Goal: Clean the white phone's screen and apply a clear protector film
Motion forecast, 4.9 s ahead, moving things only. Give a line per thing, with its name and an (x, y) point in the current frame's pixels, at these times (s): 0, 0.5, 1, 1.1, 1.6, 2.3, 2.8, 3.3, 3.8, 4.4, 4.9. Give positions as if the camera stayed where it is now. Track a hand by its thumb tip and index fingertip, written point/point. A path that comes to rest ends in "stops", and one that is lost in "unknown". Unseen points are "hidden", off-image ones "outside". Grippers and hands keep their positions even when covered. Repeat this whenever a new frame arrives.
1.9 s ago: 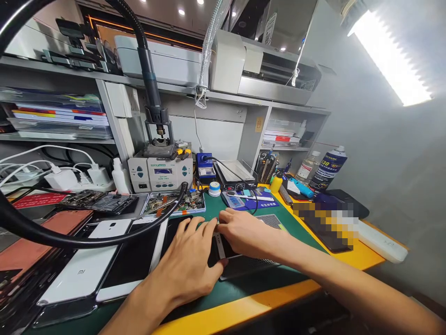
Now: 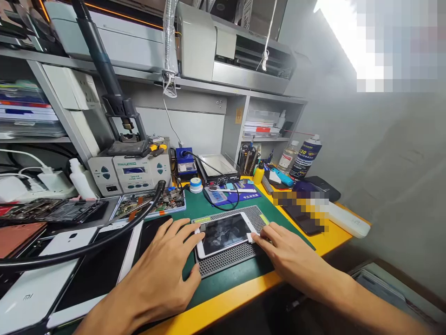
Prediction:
small white cleaning wipe: (251, 238) (256, 233) (253, 230) (251, 226) (245, 218) stops
left hand: (192, 261)/(205, 236) (199, 259)/(206, 235) (200, 255)/(208, 235) (201, 256)/(208, 236) (201, 255)/(207, 235) (201, 256)/(209, 235) (201, 255)/(209, 234) (202, 258)/(209, 234) (231, 266)/(233, 228) (205, 266)/(213, 236) (197, 266)/(206, 240)
right hand: (270, 245)/(252, 236) (273, 238)/(258, 234) (268, 235)/(253, 234) (264, 231)/(253, 232) (260, 225)/(251, 227) (261, 228)/(250, 230) (260, 228)/(250, 231) (255, 226)/(254, 233) (256, 223)/(255, 231) (254, 221)/(250, 228) (254, 221)/(247, 227)

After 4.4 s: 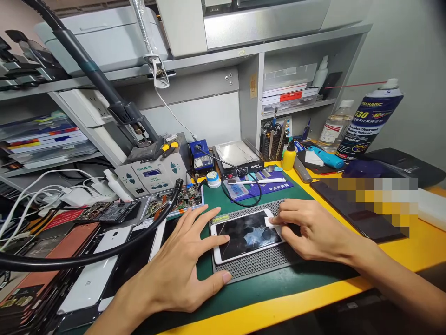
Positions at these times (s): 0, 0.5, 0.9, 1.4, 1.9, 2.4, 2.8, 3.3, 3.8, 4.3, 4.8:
small white cleaning wipe: (269, 221) (268, 221) (269, 222) (269, 222) (268, 222) (268, 222) (268, 221) (267, 221) (268, 221) (270, 219) (275, 206)
left hand: (221, 274)/(230, 240) (213, 274)/(222, 244) (207, 274)/(217, 247) (204, 273)/(216, 244) (199, 267)/(216, 241) (200, 268)/(216, 242) (198, 268)/(216, 242) (198, 269)/(217, 244) (198, 269)/(218, 243) (195, 258)/(212, 234) (199, 262)/(217, 237)
right hand: (281, 224)/(276, 231) (280, 224)/(273, 229) (281, 225)/(273, 230) (280, 223)/(274, 230) (280, 223)/(271, 228) (279, 223)/(272, 228) (280, 222)/(270, 226) (280, 223)/(268, 226) (280, 222)/(270, 227) (280, 218)/(270, 221) (276, 206)/(272, 210)

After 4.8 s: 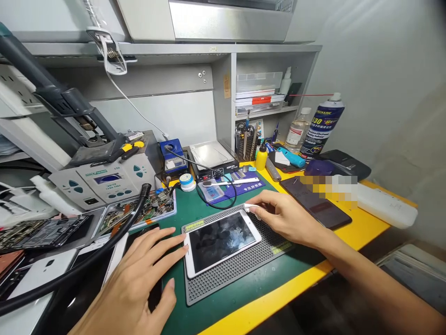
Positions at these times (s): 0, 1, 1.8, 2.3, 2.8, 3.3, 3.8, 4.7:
small white cleaning wipe: (249, 207) (247, 220) stops
left hand: (168, 279)/(190, 247) (172, 281)/(195, 250) (170, 285)/(191, 252) (170, 290)/(195, 254) (168, 287)/(189, 255) (170, 289)/(196, 253) (177, 292)/(203, 258) (191, 275)/(209, 260)
right hand: (250, 207)/(247, 211) (253, 220)/(248, 225) (251, 220)/(250, 226) (252, 220)/(250, 225) (252, 221)/(250, 226) (252, 220)/(249, 225) (252, 220)/(249, 225) (254, 223)/(250, 229)

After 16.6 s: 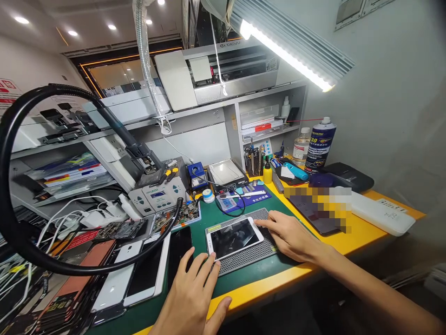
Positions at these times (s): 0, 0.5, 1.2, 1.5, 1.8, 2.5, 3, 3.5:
left hand: (225, 294)/(223, 266) (228, 298)/(229, 270) (239, 296)/(235, 261) (245, 294)/(239, 262) (252, 299)/(246, 264) (271, 300)/(264, 263) (283, 289)/(270, 255) (288, 269)/(273, 240)
right hand: (272, 228)/(254, 223) (274, 225)/(257, 222) (274, 225)/(259, 223) (274, 224)/(259, 222) (274, 224)/(259, 222) (275, 223)/(260, 221) (275, 222)/(261, 219) (277, 219)/(263, 217)

